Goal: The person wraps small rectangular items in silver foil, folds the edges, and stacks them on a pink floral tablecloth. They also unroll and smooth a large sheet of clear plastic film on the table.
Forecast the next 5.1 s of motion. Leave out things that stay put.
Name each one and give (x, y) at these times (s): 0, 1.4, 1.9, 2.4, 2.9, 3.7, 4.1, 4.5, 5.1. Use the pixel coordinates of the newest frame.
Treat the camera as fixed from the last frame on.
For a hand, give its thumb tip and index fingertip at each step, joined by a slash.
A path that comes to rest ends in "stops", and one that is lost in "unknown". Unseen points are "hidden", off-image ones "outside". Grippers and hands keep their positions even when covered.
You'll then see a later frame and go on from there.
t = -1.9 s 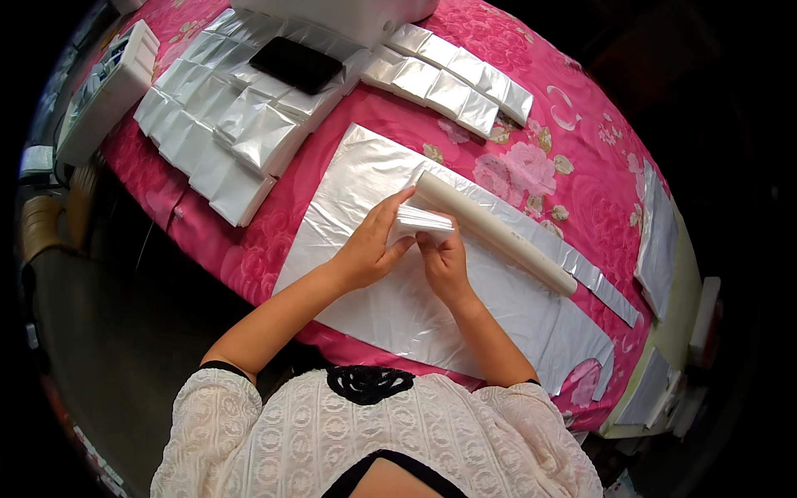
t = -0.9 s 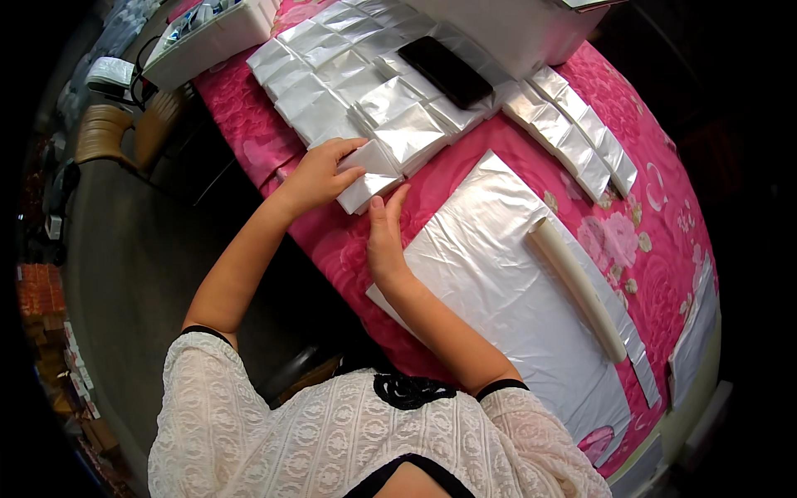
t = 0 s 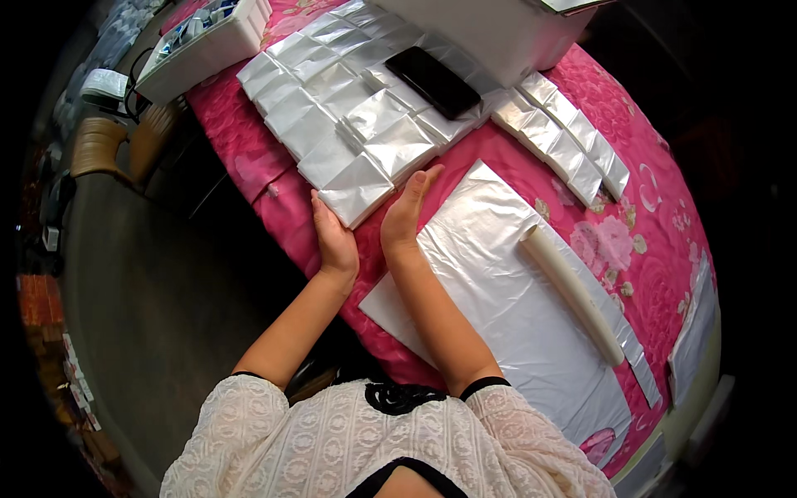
bundle of folded silvery bags: (615, 178) (615, 160) (324, 107) (348, 92) stops
bundle of folded silvery bags: (584, 182) (584, 182) (584, 182) (584, 182) (584, 182) (588, 186) (496, 244) (431, 178) (395, 32)

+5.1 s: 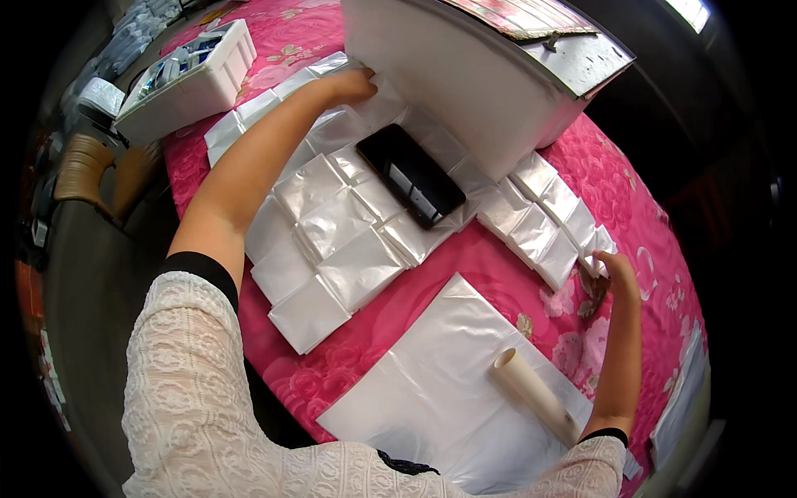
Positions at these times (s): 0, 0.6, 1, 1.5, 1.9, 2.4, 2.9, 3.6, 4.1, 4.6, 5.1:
bundle of folded silvery bags: (598, 251) (608, 243) (480, 388) (458, 398) (459, 400) (459, 400) (322, 114) (341, 119) stops
bundle of folded silvery bags: (578, 227) (578, 227) (578, 227) (578, 227) (578, 227) (578, 227) (578, 227) (578, 227) (578, 227) (588, 232) (459, 349)
left hand: (369, 90)/(373, 78) (368, 104)/(374, 69) (470, 425)/(467, 341) (440, 405)/(454, 383) (439, 404)/(450, 391) (436, 407)/(445, 394) (313, 116)/(321, 110) (357, 97)/(346, 94) (358, 101)/(355, 82) (418, 282)/(437, 227) (449, 352)/(457, 332)
right hand: (596, 251)/(595, 255) (603, 241)/(601, 239) (465, 392)/(492, 361) (450, 406)/(481, 370) (460, 418)/(481, 388) (461, 415)/(471, 400) (468, 391)/(472, 370) (528, 358)/(532, 337) (589, 224)/(585, 233) (592, 234)/(588, 229) (547, 289)/(540, 284)

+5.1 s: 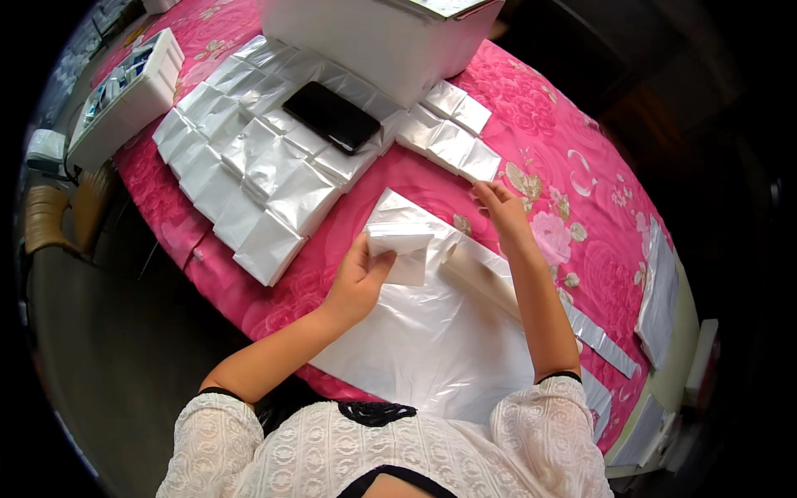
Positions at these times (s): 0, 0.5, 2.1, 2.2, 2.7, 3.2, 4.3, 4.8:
bundle of folded silvery bags: (400, 253) (233, 196) hidden hidden hidden hidden hidden hidden
bundle of folded silvery bags: (479, 164) (487, 163) (193, 181) (204, 181) (213, 189) stops
bundle of folded silvery bags: (450, 146) (450, 146) (450, 146) (450, 146) (450, 146) (448, 149) (397, 286) (411, 279)
left hand: (390, 253)/(393, 235) (228, 220)/(237, 198) (196, 171)/(205, 158) (206, 169)/(214, 158) (222, 158)/(213, 144) (228, 171)/(228, 145) (409, 300)/(403, 252) (405, 291)/(402, 266)
right hand: (474, 191)/(469, 191) (498, 155)/(503, 168) (336, 242)/(332, 235) (352, 242)/(347, 238) (462, 166)/(467, 160) (463, 130)/(468, 134) (402, 301)/(405, 258) (490, 144)/(497, 145)

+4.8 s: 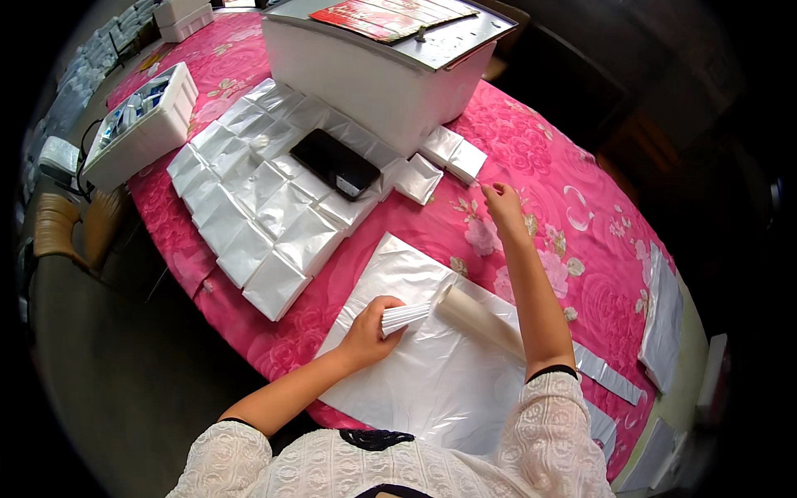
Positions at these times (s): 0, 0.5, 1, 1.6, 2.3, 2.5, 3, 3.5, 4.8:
bundle of folded silvery bags: (406, 317) (376, 314) (201, 174) (236, 166) hidden hidden hidden hidden hidden
bundle of folded silvery bags: (466, 161) (470, 159) (486, 177) (478, 201) (246, 199) (210, 212) (235, 216) (186, 206) (208, 202)
left hand: (402, 329)/(398, 305) (388, 327)/(385, 295) (199, 170)/(208, 155) (242, 172)/(241, 168) (231, 176)/(240, 157) (206, 181)/(214, 174) (214, 192)/(233, 188) (178, 198)/(188, 186) (184, 206)/(199, 196)
right hand: (483, 185)/(491, 184) (475, 156)/(478, 164) (499, 182)/(495, 184) (496, 206)/(490, 204) (271, 211)/(272, 212) (228, 197)/(230, 203) (241, 197)/(263, 184) (243, 174)/(249, 167) (212, 189)/(214, 184)

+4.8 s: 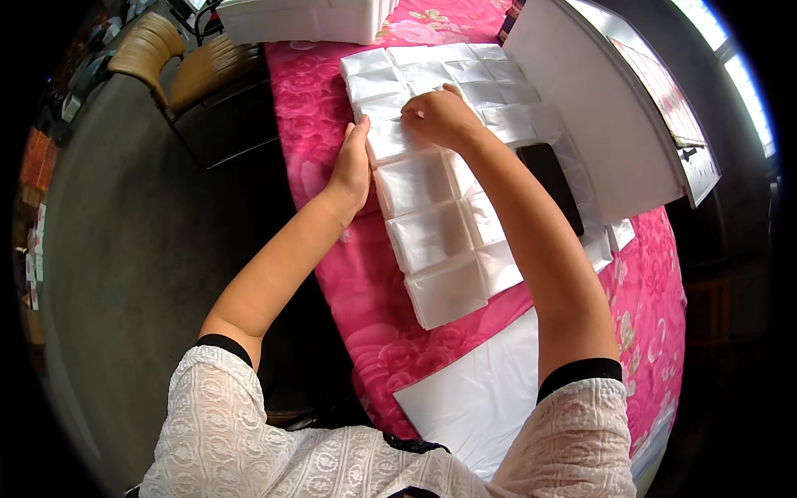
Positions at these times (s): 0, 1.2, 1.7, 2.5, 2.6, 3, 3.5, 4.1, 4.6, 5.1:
black smartphone: (552, 187) (552, 187) (552, 187) (552, 187) (552, 187) (552, 187) (552, 187) (542, 183) (598, 188) (665, 321)
left hand: (365, 117)/(379, 115) (419, 316)/(413, 251) (462, 414)/(491, 378) (458, 392)/(484, 352) (461, 394)/(487, 354) (466, 398)/(489, 359) (433, 420)/(465, 388) (379, 393)/(395, 357) (403, 330)/(424, 280) (642, 112)/(627, 123)
right hand: (404, 119)/(403, 114) (604, 267)/(614, 259) (485, 432)/(516, 413) (536, 471)/(561, 465) (536, 478)/(561, 473) (552, 492)/(570, 491) (585, 312)/(605, 292) (528, 200)/(556, 177) (578, 208)/(619, 163) (637, 343)/(681, 292)

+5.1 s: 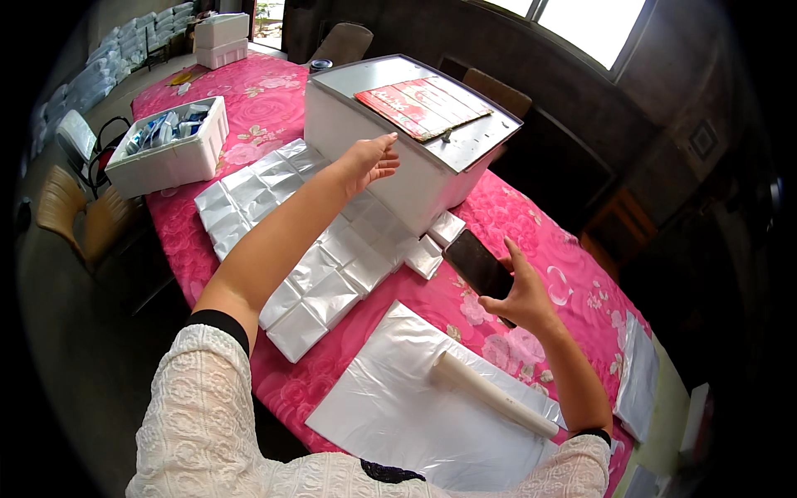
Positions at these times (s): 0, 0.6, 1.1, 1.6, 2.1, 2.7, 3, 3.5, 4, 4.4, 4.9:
black smartphone: (481, 270) (501, 287) (573, 319) (584, 348) stops
red printed cardboard sheet: (422, 107) (426, 106) (436, 103) (426, 81) (386, 134) (311, 254) (316, 269) (325, 259) (319, 264) stops
left hand: (395, 134)/(394, 148) (427, 144)/(410, 123) (415, 131)/(411, 123) (399, 82)/(409, 79) unknown
right hand: (484, 301)/(507, 239) (501, 314)/(525, 266) (565, 335)/(595, 313) (578, 359)/(605, 341) (544, 297)/(564, 264) (387, 234)/(380, 237) (386, 232)/(386, 233) (407, 251)/(417, 246) (377, 320)/(391, 306) (315, 331)/(323, 319) (330, 336)/(341, 323)

